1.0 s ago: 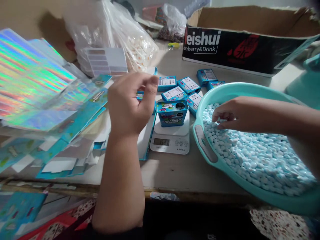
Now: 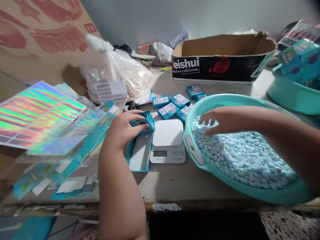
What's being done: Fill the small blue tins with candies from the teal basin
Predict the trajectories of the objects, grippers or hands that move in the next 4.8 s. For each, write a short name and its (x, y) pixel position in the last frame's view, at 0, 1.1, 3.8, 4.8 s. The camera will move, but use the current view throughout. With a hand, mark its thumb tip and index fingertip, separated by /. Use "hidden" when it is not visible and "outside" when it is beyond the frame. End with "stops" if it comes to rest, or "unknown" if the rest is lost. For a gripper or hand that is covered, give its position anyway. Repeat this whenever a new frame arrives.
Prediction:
small blue candy tin: (169, 111) (173, 108) (216, 107) (223, 115)
handful of pale blue candies: hidden hidden (256, 98) (249, 90)
left hand: (147, 125)/(146, 120) (176, 116)/(171, 101) (223, 113)/(217, 101) (231, 123)/(236, 111)
right hand: (204, 134)/(200, 126) (205, 132)/(199, 120) (259, 81)/(254, 80) (266, 63)/(253, 70)

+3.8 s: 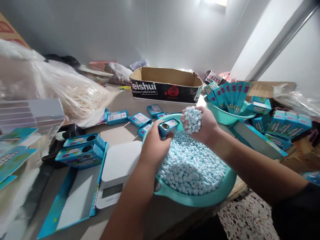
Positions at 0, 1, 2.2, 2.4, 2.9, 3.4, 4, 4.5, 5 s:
small blue candy tin: (169, 127) (173, 134) (174, 131) (168, 128) (165, 132) (165, 131) (166, 131) (168, 130) (163, 126)
handful of pale blue candies: (193, 120) (186, 115) hidden hidden hidden hidden hidden hidden hidden
left hand: (174, 133)/(169, 122) (180, 141)/(182, 131) (179, 136)/(177, 127) (176, 133)/(173, 121) (174, 133)/(173, 124) (176, 131)/(175, 123) (176, 132)/(174, 125) (179, 128)/(173, 124) (172, 126)/(164, 118)
right hand: (191, 108)/(188, 107) (191, 97)/(186, 101) (184, 95)/(173, 100) (176, 114)/(176, 116) (166, 125)/(166, 130) (165, 126)/(164, 121) (172, 124)/(162, 127) (186, 116)/(172, 118) unknown

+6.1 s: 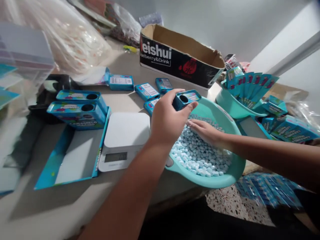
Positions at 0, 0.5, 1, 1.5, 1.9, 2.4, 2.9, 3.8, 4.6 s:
small blue candy tin: (186, 100) (188, 100) (188, 102) (187, 104) (191, 109) (190, 112) (189, 112) (188, 108) (187, 110)
handful of pale blue candies: hidden hidden (189, 129) (227, 99) (225, 85) (214, 92) (212, 94) hidden hidden
left hand: (198, 102)/(190, 92) (197, 103)/(190, 94) (196, 107)/(192, 95) (200, 104)/(191, 94) (205, 111)/(198, 102) (207, 114)/(204, 109) (205, 115)/(204, 109) (203, 111)/(194, 100) (201, 110)/(199, 103)
right hand: (188, 122)/(181, 127) (187, 117)/(177, 125) (186, 112)/(176, 113) (232, 86)/(230, 84) (236, 65)/(230, 66) (226, 69)/(214, 74) (234, 62)/(218, 75) (201, 93)/(199, 101) (191, 105)/(189, 105)

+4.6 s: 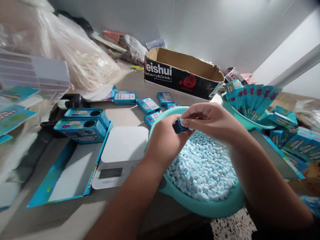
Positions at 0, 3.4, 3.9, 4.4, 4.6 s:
small blue candy tin: (182, 125) (126, 132) (126, 132) (126, 130) (141, 124)
left hand: (194, 127)/(192, 119) (82, 156)/(88, 150) (114, 133)/(109, 127) (121, 137)/(114, 118) (144, 129)/(137, 112)

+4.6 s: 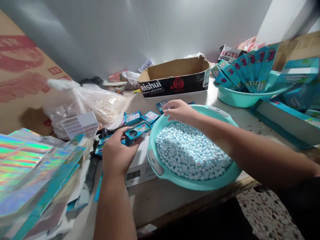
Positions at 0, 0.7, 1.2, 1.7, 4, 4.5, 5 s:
small blue candy tin: (137, 133) (150, 126) (137, 145) (131, 146) (130, 141) (125, 144) (125, 144)
left hand: (141, 137)/(133, 127) (149, 131)/(155, 123) (141, 149)/(131, 131) (107, 145)/(103, 138) (135, 146)/(128, 134) (109, 140)/(113, 136) (96, 142)/(100, 138)
right hand: (164, 112)/(162, 112) (167, 112)/(166, 114) (163, 126)/(163, 125) (173, 144)/(167, 138) (168, 134)/(168, 131) (166, 149)/(162, 141) (170, 144)/(169, 141)

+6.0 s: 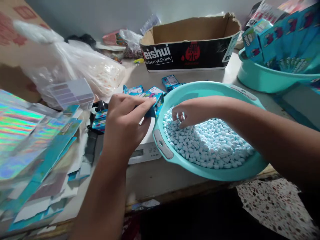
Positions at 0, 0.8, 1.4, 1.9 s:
small blue candy tin: (153, 105) (121, 124) (122, 123) (125, 123)
left hand: (150, 113)/(160, 99) (122, 122)/(112, 105) (116, 119)/(110, 107) (126, 130)/(113, 109)

